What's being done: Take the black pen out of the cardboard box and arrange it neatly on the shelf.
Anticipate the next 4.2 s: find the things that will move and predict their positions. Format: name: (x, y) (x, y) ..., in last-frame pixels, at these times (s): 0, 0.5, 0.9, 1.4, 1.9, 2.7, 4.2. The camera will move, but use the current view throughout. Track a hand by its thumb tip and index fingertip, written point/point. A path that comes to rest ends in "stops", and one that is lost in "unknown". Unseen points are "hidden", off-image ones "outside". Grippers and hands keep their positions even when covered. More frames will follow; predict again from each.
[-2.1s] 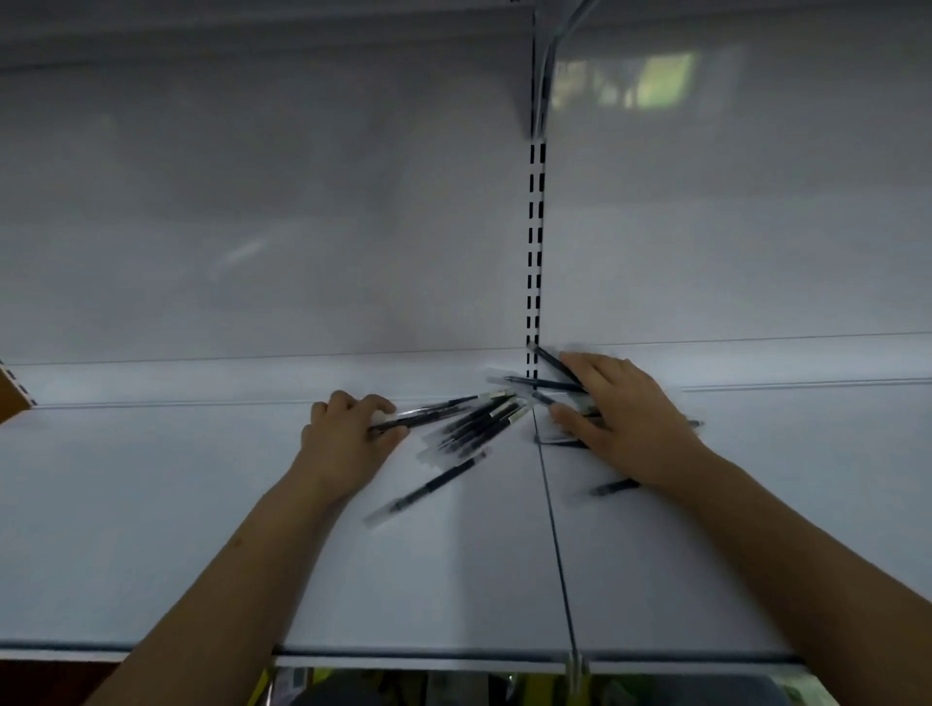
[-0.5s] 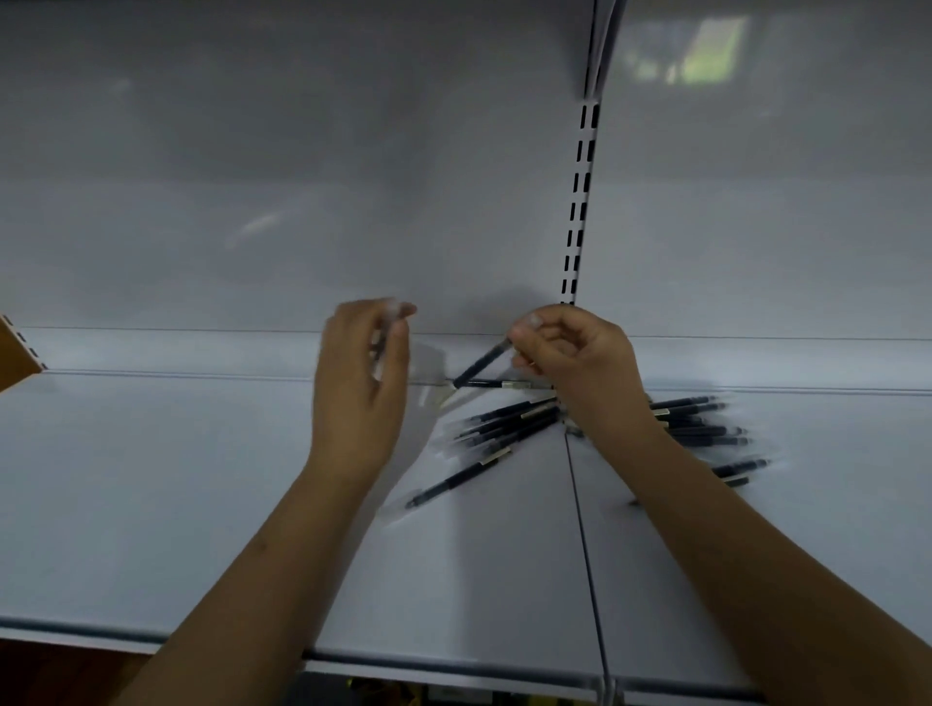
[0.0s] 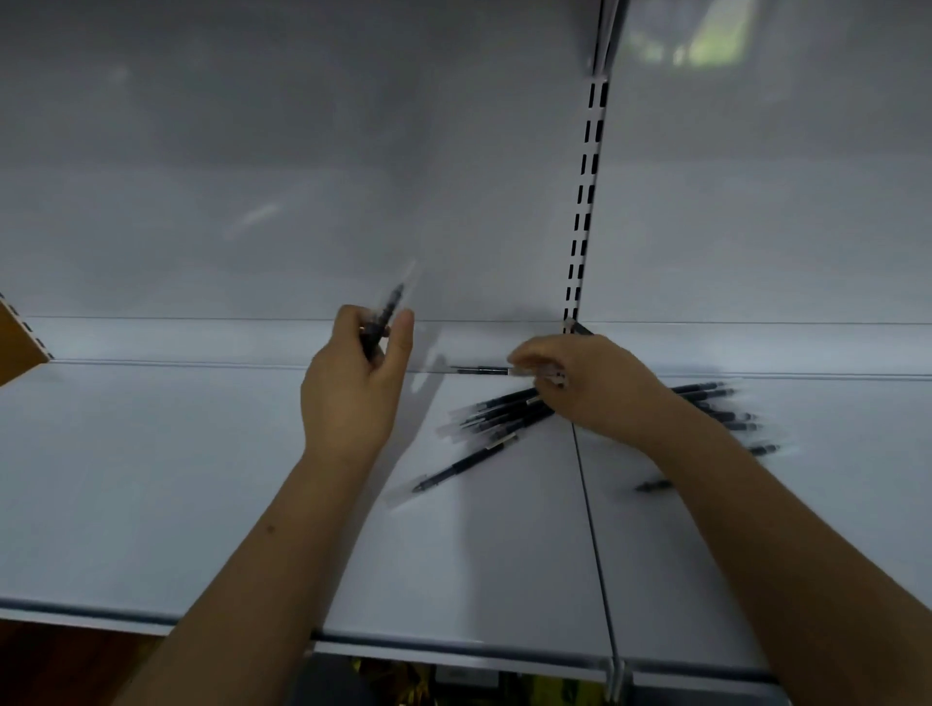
small bunch of black pens: (384, 317) (364, 333) (319, 328) (368, 337) (423, 361) (629, 319) (440, 349)
bunch of black pens: (504, 413) (481, 385) (462, 424) (526, 314) (622, 263) (847, 294) (694, 329)
black pen with clear cap: (460, 467) (460, 467) (441, 473) hidden hidden hidden hidden
left hand: (402, 313)/(387, 338) (366, 338)/(363, 364) (329, 338)/(330, 369) (383, 318)/(402, 339) (433, 364)/(434, 387) (620, 326)/(593, 336) (477, 362)/(484, 372)
right hand: (537, 377)/(511, 354) (506, 401)/(505, 386) (453, 462)/(479, 434) (505, 327)/(514, 345) (572, 267)/(594, 312) (791, 301)/(772, 310) (638, 322)/(626, 353)

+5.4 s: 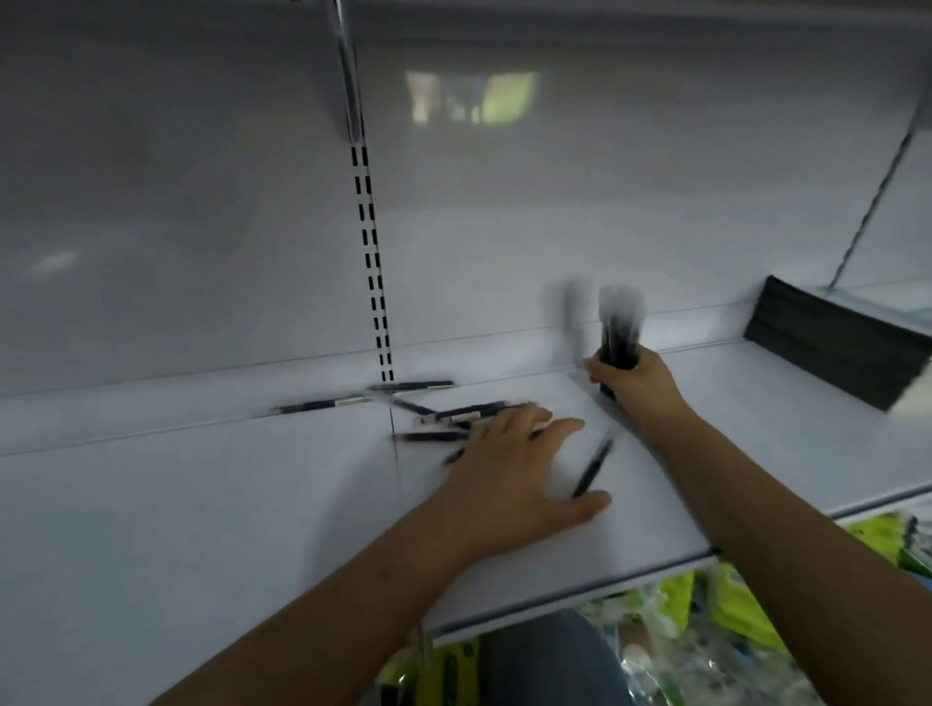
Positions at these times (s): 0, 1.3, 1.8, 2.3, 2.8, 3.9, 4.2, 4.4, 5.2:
bunch of black pens: (619, 342) (606, 382) (609, 396) (625, 402) stops
loose bunch of black pens: (469, 424) (478, 422) (478, 426) (454, 405) (443, 348) (351, 394) (342, 390) (340, 388) (341, 402)
bundle of black pens: hidden hidden hidden hidden (495, 307) (462, 330) (448, 348) (444, 356) (473, 343)
left hand: (601, 492)/(579, 418) (519, 434)/(493, 375) (488, 444)/(474, 414) (459, 404)/(437, 399) (449, 363)/(438, 370) (356, 351)/(373, 347) (339, 341)/(363, 335) (341, 341)/(360, 328) (337, 343)/(355, 347)
right hand: (586, 363)/(595, 371) (606, 382)/(652, 360) (571, 371)/(593, 343) (551, 368)/(537, 383) (471, 304)/(455, 318) (457, 295)/(433, 311) (426, 314)/(406, 326) (424, 318)/(398, 319) (445, 352)/(460, 361)

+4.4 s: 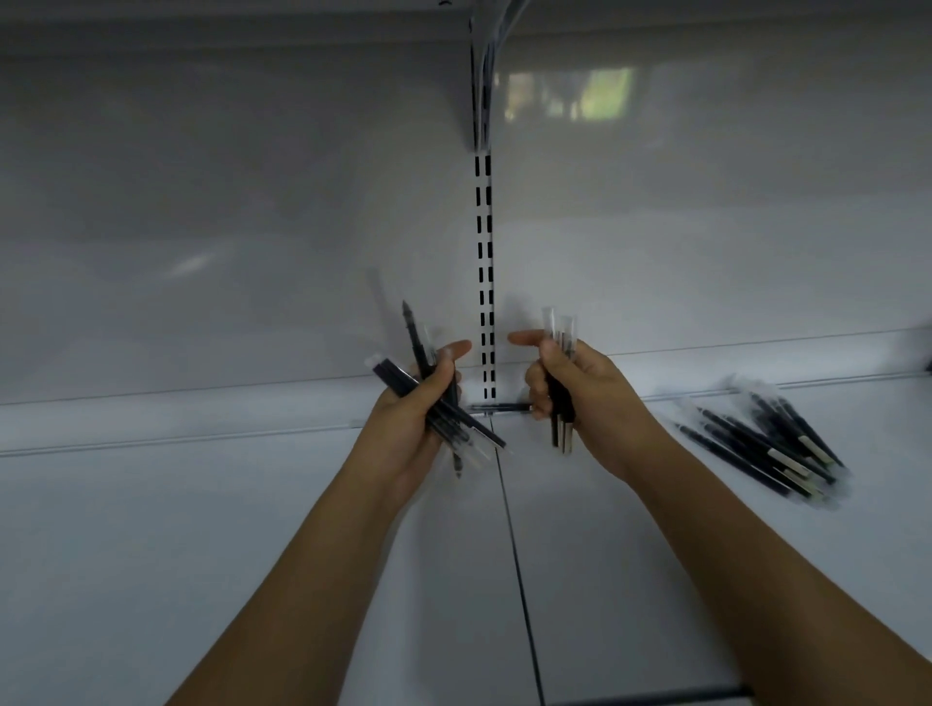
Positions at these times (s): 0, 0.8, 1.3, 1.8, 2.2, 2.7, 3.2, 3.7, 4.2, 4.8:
loose bunch of black pens: (437, 402) (431, 416) (442, 411) (471, 444) (478, 451) (433, 417) (467, 441) (454, 437) (417, 412) (476, 395)
bundle of black pens: (561, 383) (591, 368) (554, 379) (565, 383) (578, 389) (536, 379) (544, 375) (596, 376) (566, 398) (567, 405)
left hand: (453, 362)/(472, 348) (448, 363)/(463, 366) (454, 363)/(473, 361) (502, 406)/(518, 414) (513, 412)/(530, 421) (450, 371)/(474, 377) (498, 409)/(508, 435) (493, 414)/(510, 425) (401, 363)/(426, 390) (479, 385)/(494, 372)
right hand: (541, 340)/(511, 340) (559, 377)/(575, 388) (535, 379)/(549, 417) (509, 377)/(514, 370) (535, 355)/(530, 370) (518, 386)/(534, 393) (502, 390)/(515, 402) (550, 344)/(544, 357) (526, 373)/(514, 360) (521, 363)/(517, 365)

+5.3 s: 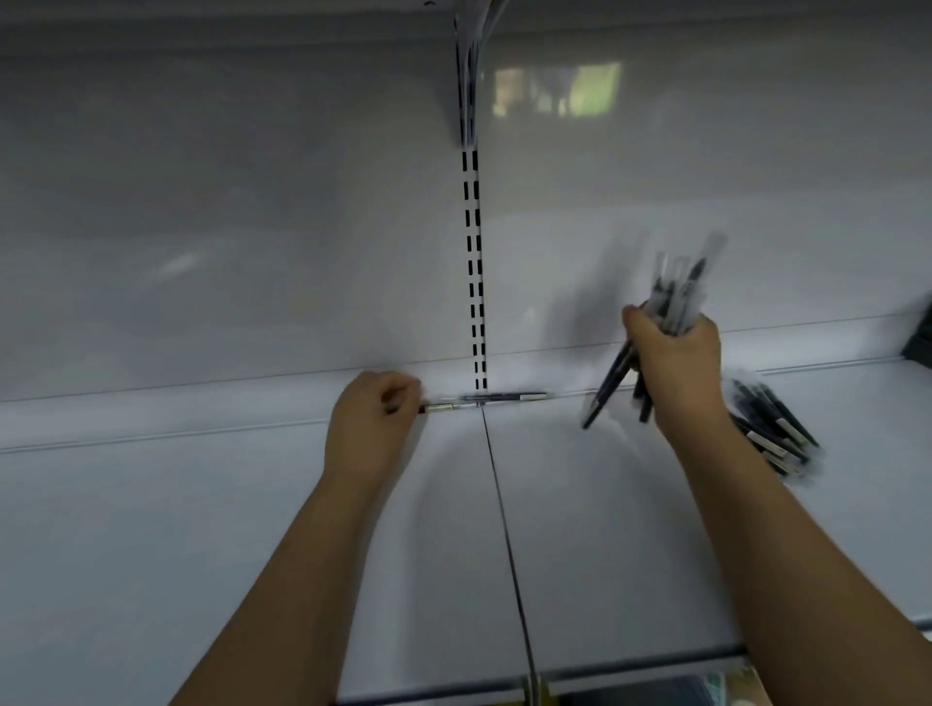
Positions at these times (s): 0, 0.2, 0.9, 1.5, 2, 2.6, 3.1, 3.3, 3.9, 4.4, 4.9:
bunch of black pens: (769, 426) (769, 426) (769, 426) (769, 426) (769, 426) (769, 426) (725, 438) (655, 439) (576, 466) (586, 464) (572, 469)
bundle of black pens: (658, 323) (611, 347) (542, 395) (573, 356) (524, 372) (758, 353) (710, 396) (637, 407) hidden hidden hidden
black pen with label: (428, 408) (419, 410) (426, 384) (442, 374) (459, 387) (576, 380) (547, 397) (535, 423) (480, 445) (482, 436) (482, 436)
black pen with label: (502, 397) (502, 397) (513, 426) (500, 358) (477, 390) hidden hidden hidden hidden hidden hidden
left hand: (414, 388)/(421, 393) (411, 418)/(412, 403) (429, 395)/(442, 386) (422, 387)/(421, 377) (455, 367)/(462, 365) (589, 405)/(598, 396) (565, 417)/(569, 403) (540, 445)/(540, 437) (623, 536)/(562, 426) (643, 523)/(600, 411) (603, 511)/(589, 462)
right hand: (626, 311)/(637, 329) (581, 333)/(601, 355) (545, 413)/(551, 410) (542, 376)/(543, 367) (491, 403)/(495, 396) (732, 371)/(745, 386) (679, 403)/(747, 428) (616, 416)/(684, 412) (595, 423)/(635, 449) (636, 453)/(612, 453) (605, 451)/(585, 406)

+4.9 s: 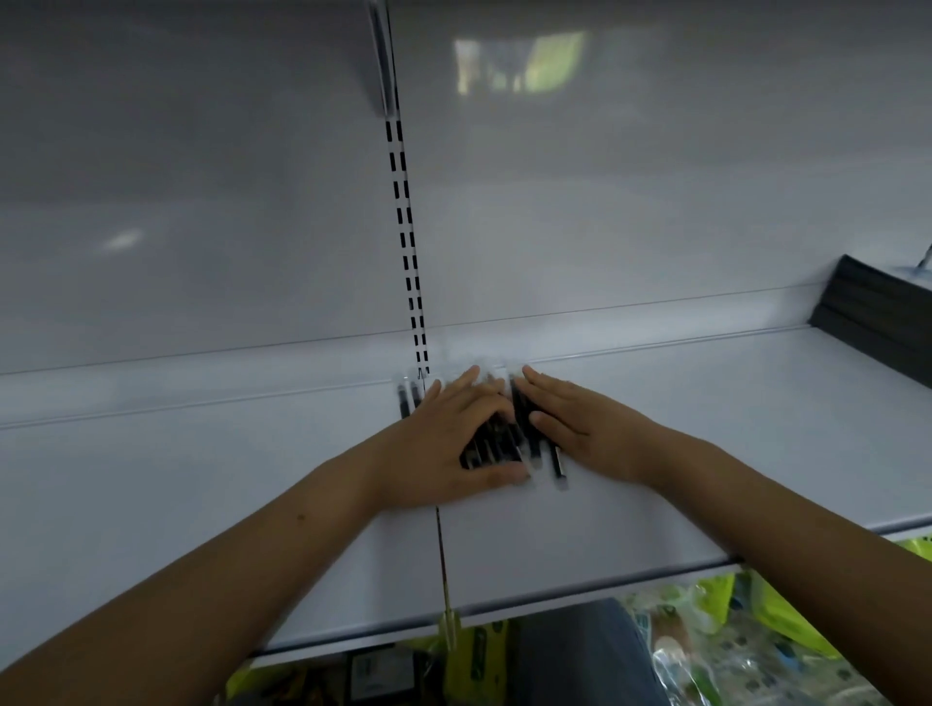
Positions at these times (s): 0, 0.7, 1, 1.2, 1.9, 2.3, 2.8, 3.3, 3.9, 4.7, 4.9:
bunch of black pens: (498, 431) (458, 419) (472, 419) (445, 421) (357, 428) (342, 449) (337, 434) (335, 427) (311, 423) stops
left hand: (522, 467)/(515, 424) (450, 462)/(441, 380) (464, 475)/(461, 394) (460, 483)/(455, 382) (355, 473)/(367, 394) (349, 496)/(353, 410) (311, 481)/(322, 393) (310, 466)/(320, 386) (67, 562)/(37, 465) unknown
right hand: (534, 415)/(519, 374) (470, 466)/(470, 383) (508, 425)/(517, 364) (461, 406)/(469, 385) (351, 460)/(378, 387) (347, 460)/(351, 410) (340, 487)/(334, 383) (337, 468)/(329, 381) (285, 423)/(287, 358) unknown

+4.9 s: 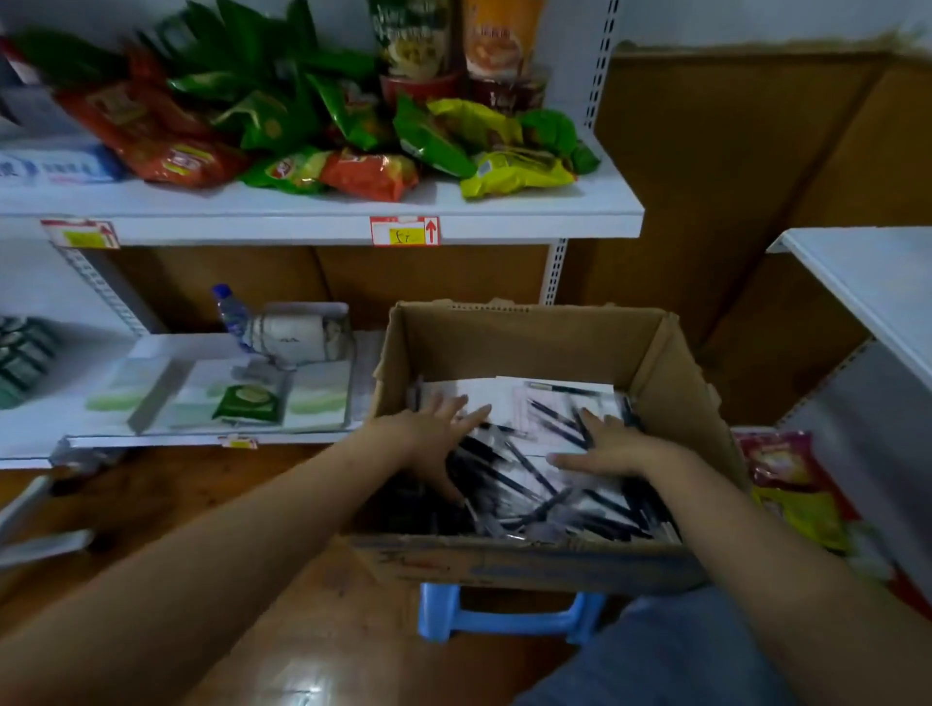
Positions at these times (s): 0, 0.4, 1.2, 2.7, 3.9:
handful of black pens: (478, 473) (472, 463) (489, 372) hidden hidden
handful of black pens: (585, 473) (551, 484) (604, 389) hidden hidden
left hand: (464, 499)/(486, 397) (432, 515)/(480, 435) (485, 405)/(457, 403) unknown
right hand: (543, 456)/(583, 403) (539, 537)/(543, 456) (591, 387)/(600, 373) unknown

